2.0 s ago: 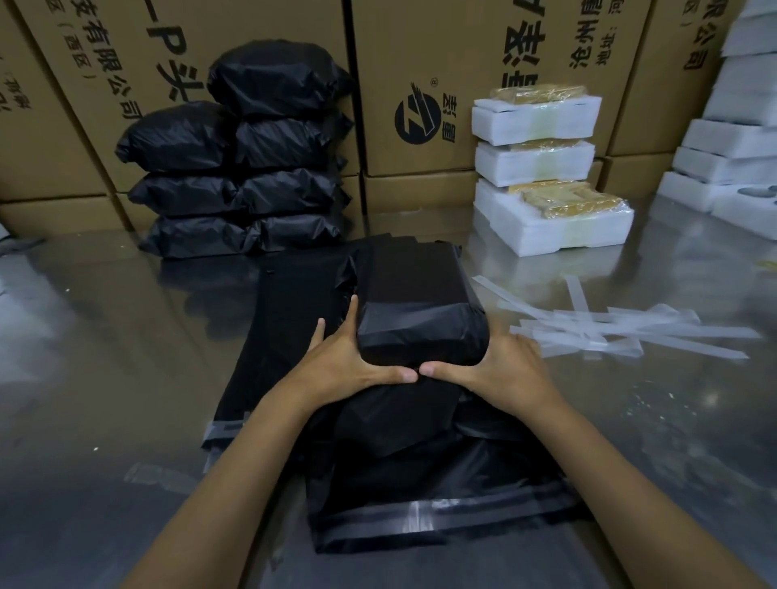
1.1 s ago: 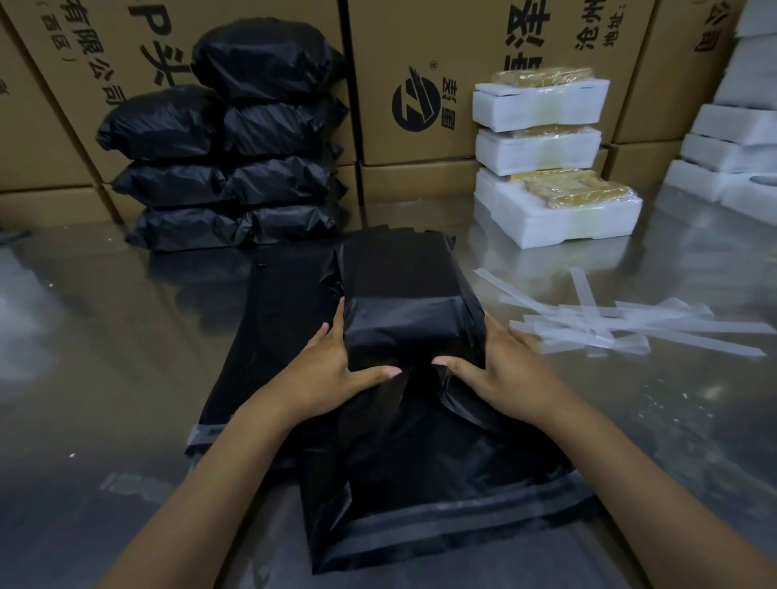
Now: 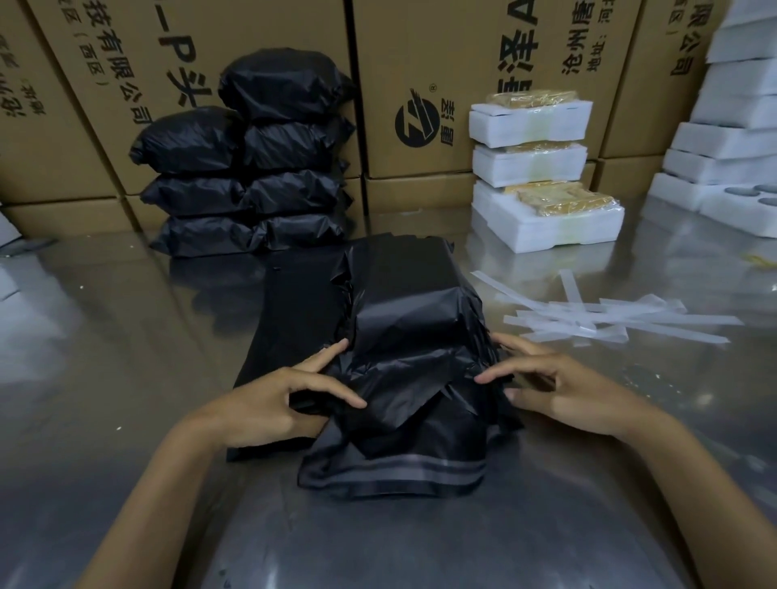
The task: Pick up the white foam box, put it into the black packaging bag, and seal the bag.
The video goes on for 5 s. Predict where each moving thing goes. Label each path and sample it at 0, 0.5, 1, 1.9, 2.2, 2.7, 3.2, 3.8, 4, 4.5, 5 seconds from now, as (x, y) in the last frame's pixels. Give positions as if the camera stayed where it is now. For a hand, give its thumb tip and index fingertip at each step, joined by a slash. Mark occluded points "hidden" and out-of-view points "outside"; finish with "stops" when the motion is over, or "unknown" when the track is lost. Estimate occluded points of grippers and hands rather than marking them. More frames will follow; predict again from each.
black packaging bag with a box inside: (408, 358) (419, 296) (418, 294) (417, 330) (421, 331) (411, 331) (417, 330) (412, 329) (414, 329) (416, 329) (423, 330)
translucent adhesive liner strip: (395, 471) hidden hidden hidden hidden (307, 276) (311, 272) (311, 275) (327, 259) (354, 254) (408, 257)
left hand: (331, 425)/(367, 407) (345, 280)/(331, 274) (355, 266)/(361, 275) (333, 290)/(324, 270) (317, 287)/(319, 267) (317, 283)/(311, 253) (316, 282)/(307, 249) (319, 282)/(299, 235) (315, 284)/(296, 251) (312, 278)/(315, 284) (350, 324)/(353, 321)
right hand: (501, 394)/(477, 386) (504, 307)/(496, 298) (500, 279)/(487, 291) (477, 290)/(476, 300) (445, 237)/(450, 205) (324, 293)/(318, 280) (313, 268)/(327, 283) (313, 275)/(314, 274) (337, 253)/(332, 254) (366, 236)/(361, 236) (420, 224)/(414, 225)

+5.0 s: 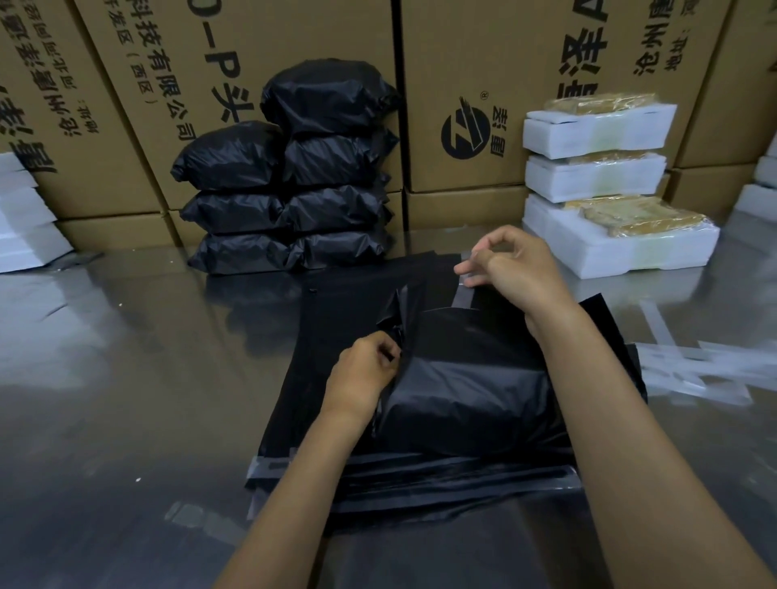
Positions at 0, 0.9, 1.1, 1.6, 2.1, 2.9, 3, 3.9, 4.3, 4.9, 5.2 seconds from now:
black packaging bag with a box inside: (480, 374) (513, 382) (509, 376) (502, 381) (484, 375) (466, 368) (470, 371) (471, 371) (472, 372) (483, 320) (461, 290)
translucent adhesive liner strip: (465, 289) (546, 319) (566, 330) (696, 347) (704, 311) (634, 323) stops
left hand: (393, 361)/(398, 360) (565, 327)/(517, 280) (570, 352)/(539, 276) (563, 366)/(538, 291) (551, 323)/(540, 280) (459, 247)/(469, 231) (450, 289)/(433, 265) (444, 297)/(426, 294) (442, 302)/(436, 334) (441, 296)/(428, 285) (377, 271)/(397, 266)
right hand: (480, 250)/(473, 253) (570, 301)/(565, 289) (594, 308)/(595, 305) (732, 319)/(722, 312) (640, 282)/(668, 256) (507, 278)/(515, 251) (479, 304)/(508, 268) (480, 318)/(502, 302) (487, 316)/(498, 320) (537, 296)/(509, 290) (514, 293)/(492, 295)

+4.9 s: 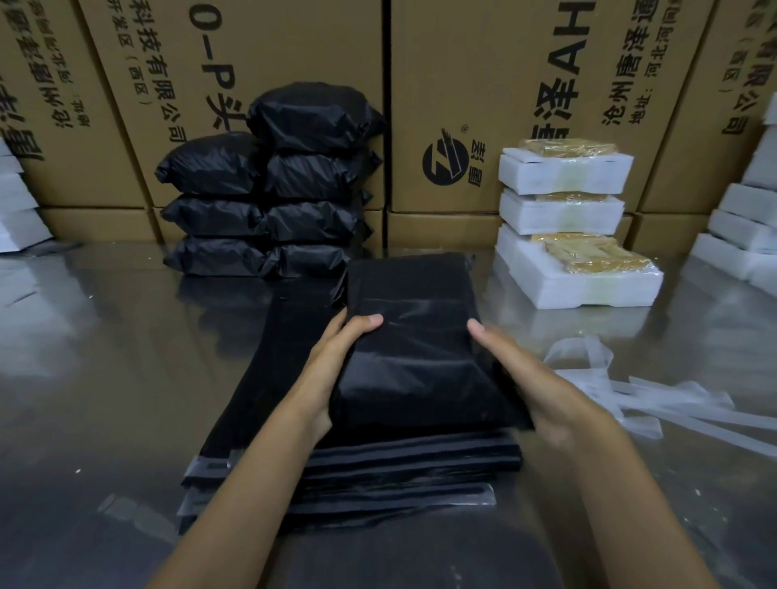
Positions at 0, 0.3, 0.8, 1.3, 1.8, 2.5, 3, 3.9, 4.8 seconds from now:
black packaging bag with a box inside: (419, 342) (402, 312) (392, 253) (387, 246) (398, 248) stops
white foam box with wrapped wooden parts taped on: (590, 272) (590, 272) (590, 272) (590, 272) (590, 272) (560, 287) (544, 290) (547, 279) (560, 219)
left hand: (386, 316)/(381, 304) (331, 288)/(352, 284) (355, 296)/(352, 294) (373, 302)/(366, 296) (377, 302)/(368, 297) (378, 303)/(371, 297) (378, 303)/(372, 298) (379, 304)/(373, 297) (412, 338)/(400, 336)
right hand: (465, 324)/(452, 316) (450, 319)/(439, 319) (421, 237)/(420, 248) (410, 236)/(436, 259) (505, 256)/(531, 237) (542, 314)/(545, 276) (547, 285)/(576, 320) (543, 237)/(597, 215) (585, 210)/(584, 226)

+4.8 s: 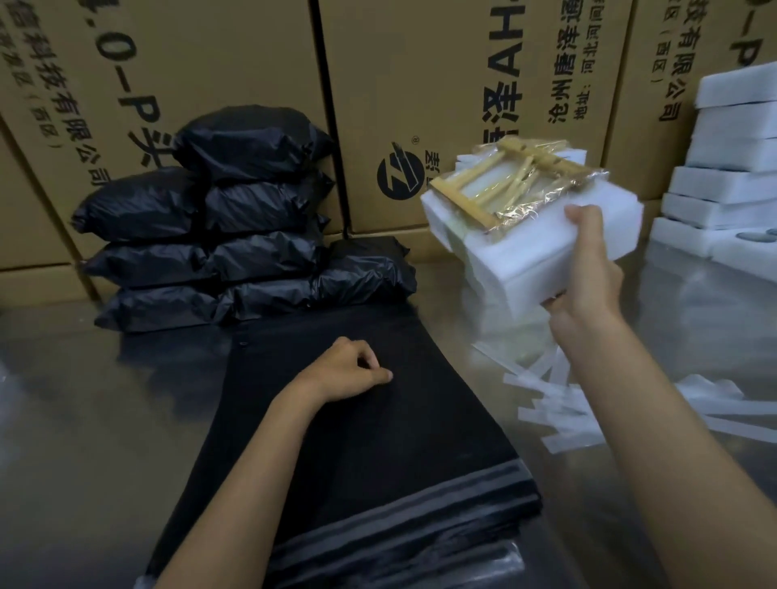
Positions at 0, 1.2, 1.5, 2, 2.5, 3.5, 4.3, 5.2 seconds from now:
white foam box with wrapped wooden parts taped on: (532, 221) (469, 420) (487, 474) (497, 470) (472, 444) (468, 404) (466, 412) (478, 428)
black packaging bag: (358, 425) (275, 451) (284, 436) (310, 427) (313, 425) (326, 402) (343, 397) (386, 381)
left hand: (394, 372)/(380, 372) (318, 459)/(319, 453) (312, 447)/(312, 479) (307, 407)/(333, 357) (337, 430)/(352, 355) (346, 462)/(341, 374) (356, 449)/(385, 418) (504, 313)/(490, 297)
right hand: (562, 209)/(561, 225) (564, 393)/(511, 393) (543, 397)/(524, 427) (553, 407)/(520, 427) (558, 404)/(508, 415) (543, 397)/(514, 401) (516, 401)/(488, 399) (500, 411)/(501, 412)

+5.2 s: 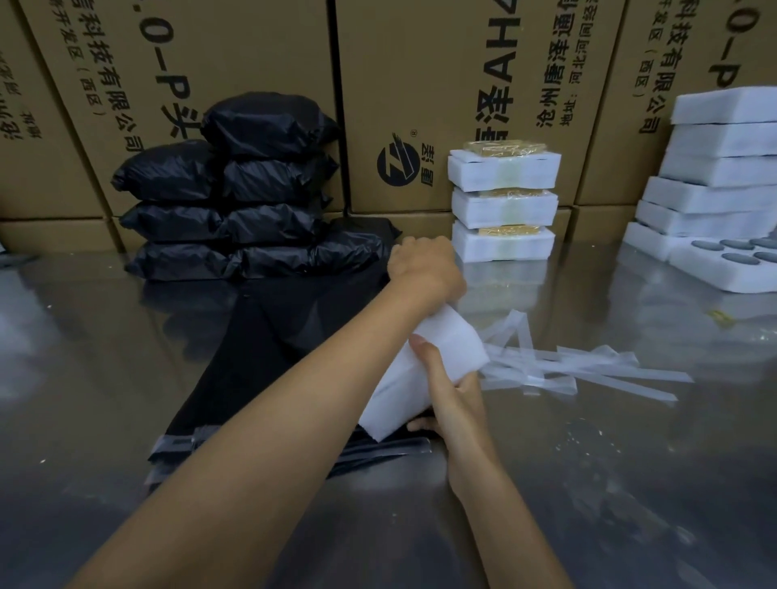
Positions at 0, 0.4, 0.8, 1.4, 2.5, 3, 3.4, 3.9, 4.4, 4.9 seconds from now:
white foam box with wrapped wooden parts taped on: (419, 364) (426, 383) (437, 356) (426, 334) hidden hidden hidden hidden hidden hidden
black packaging bag: (352, 322) (385, 321) (407, 313) (391, 315) (344, 325) (354, 338) (336, 347) (311, 377) (358, 365) (367, 372)
left hand: (446, 277)/(440, 266) (496, 329)/(523, 314) (400, 339)/(365, 300) (338, 362)/(359, 338) (359, 341)/(348, 341) (252, 364)/(264, 333) (235, 392)/(246, 353) (279, 360)/(286, 334) (359, 310)/(341, 304) (360, 355)/(341, 315)
right hand: (417, 333)/(427, 343) (428, 376)/(415, 385) (448, 338)/(432, 350) (436, 295)/(424, 319) (383, 354)/(390, 347) (401, 323)/(409, 322) (378, 354)/(372, 362) (359, 350)/(354, 389) (361, 319)/(406, 292) (366, 358)/(414, 315)

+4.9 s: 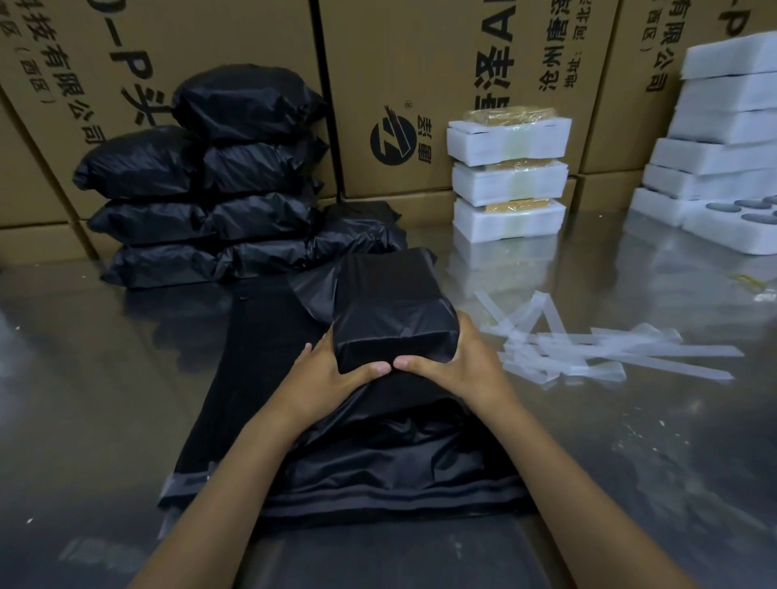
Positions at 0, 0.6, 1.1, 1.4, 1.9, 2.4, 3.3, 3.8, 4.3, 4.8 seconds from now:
black packaging bag: (395, 376) (387, 392) (388, 394) (382, 397) (377, 401) (362, 390) (368, 354) (369, 342) (381, 330) (384, 373)
left hand: (387, 359)/(355, 313) (372, 384)/(331, 329) (366, 387)/(335, 333) (359, 398)/(338, 347) (319, 391)/(324, 379) (316, 393)/(340, 402) (308, 394)/(327, 414) (271, 442)/(315, 371) (258, 287)/(282, 281) (274, 295)/(293, 299)
right hand: (393, 361)/(437, 307) (396, 377)/(434, 323) (406, 378)/(429, 332) (414, 386)/(430, 333) (497, 403)/(472, 403) (478, 438)/(462, 422) (500, 351)/(492, 346) (493, 310)/(493, 319) (511, 284)/(510, 291) (514, 327)/(457, 327)

